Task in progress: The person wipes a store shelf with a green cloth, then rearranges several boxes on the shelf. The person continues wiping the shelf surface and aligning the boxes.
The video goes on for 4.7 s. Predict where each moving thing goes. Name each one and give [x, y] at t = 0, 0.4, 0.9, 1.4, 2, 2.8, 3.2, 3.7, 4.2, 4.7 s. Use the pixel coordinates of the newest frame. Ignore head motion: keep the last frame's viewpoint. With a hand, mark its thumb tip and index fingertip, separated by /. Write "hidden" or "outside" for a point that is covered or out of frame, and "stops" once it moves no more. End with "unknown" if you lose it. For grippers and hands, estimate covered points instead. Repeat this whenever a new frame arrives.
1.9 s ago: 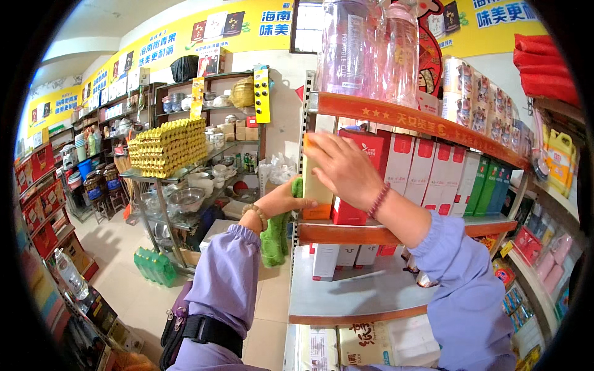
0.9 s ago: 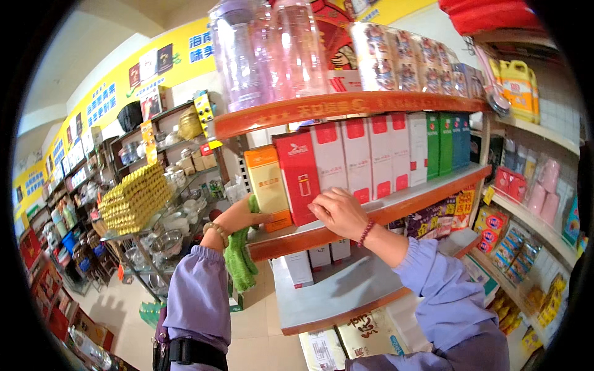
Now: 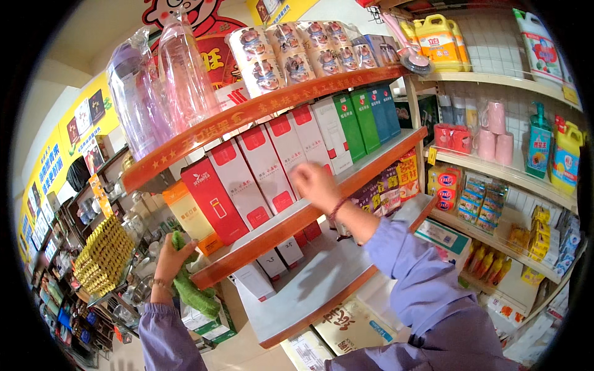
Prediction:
green cloth: [190, 288] [205, 298] [202, 301] [206, 304] [212, 301] [214, 302] [212, 305] [211, 302] [323, 310] [365, 304]
left hand: [192, 244]/[184, 239] [201, 253]/[187, 248] [201, 255]/[189, 246] [212, 253]/[197, 251] [210, 245]/[201, 245] [209, 242]/[195, 241] [203, 243]/[192, 244] [186, 240]/[181, 242] [321, 308]/[305, 276] [273, 284]/[245, 278]
right hand: [291, 178]/[296, 175] [332, 168]/[346, 156] [332, 167]/[346, 154] [301, 195]/[313, 188] [236, 230]/[249, 226] [286, 171]/[298, 172] [302, 175]/[310, 177] [320, 184]/[322, 185] [314, 313]/[305, 299] [359, 290]/[356, 289]

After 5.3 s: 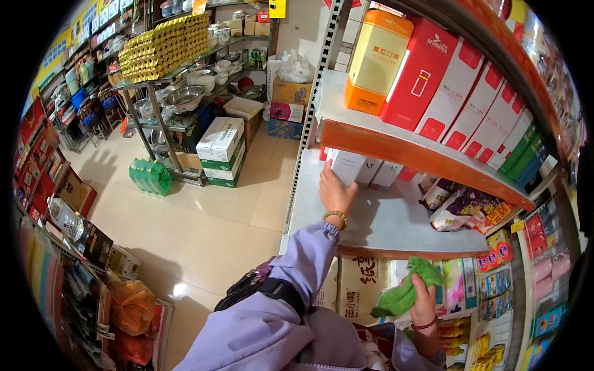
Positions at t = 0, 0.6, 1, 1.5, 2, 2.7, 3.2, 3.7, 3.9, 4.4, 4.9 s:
green cloth: [405, 289] [419, 299] [421, 301] [424, 295] [443, 245] [432, 236] [412, 223] [338, 219] [335, 204] [380, 217] [296, 210]
small white box: [346, 167] [412, 189] [414, 190] [403, 181] [414, 183] stops
left hand: [354, 185]/[328, 162] [407, 208]/[392, 183] [405, 208]/[391, 189] [401, 210]/[401, 190] [375, 221]/[380, 208] [327, 182]/[320, 161] [301, 190]/[303, 181] [268, 208]/[271, 198] [264, 206]/[266, 196] [288, 221]/[285, 209] [275, 218]/[271, 207]
right hand: [416, 277]/[413, 272] [426, 289]/[421, 287] [425, 296]/[423, 292] [427, 291]/[425, 286] [443, 236]/[440, 233] [422, 227]/[425, 226] [405, 231]/[415, 224] [303, 217]/[297, 208] [343, 212]/[339, 201] [381, 237]/[384, 220] [311, 212]/[305, 200]

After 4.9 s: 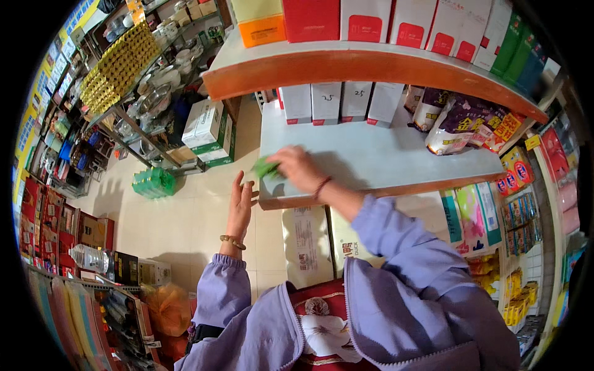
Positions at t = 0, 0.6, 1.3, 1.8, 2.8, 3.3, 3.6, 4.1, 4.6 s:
green cloth: [267, 169] [281, 170] [363, 195] [356, 246] [307, 213] [341, 250] [364, 223] [354, 214] [392, 285]
left hand: [246, 184]/[244, 173] [247, 190]/[248, 179] [346, 205]/[345, 198] [318, 244]/[319, 226] [318, 289]/[293, 253] [313, 283]/[294, 250] [311, 287]/[293, 252] [304, 290]/[288, 256] [325, 278]/[324, 251]
right hand: [283, 166]/[274, 156] [290, 168]/[282, 158] [384, 191]/[378, 175] [389, 203]/[391, 198] [288, 189]/[298, 177] [334, 264]/[339, 244] [345, 224]/[359, 202] [344, 198]/[351, 186] [399, 289]/[398, 283]

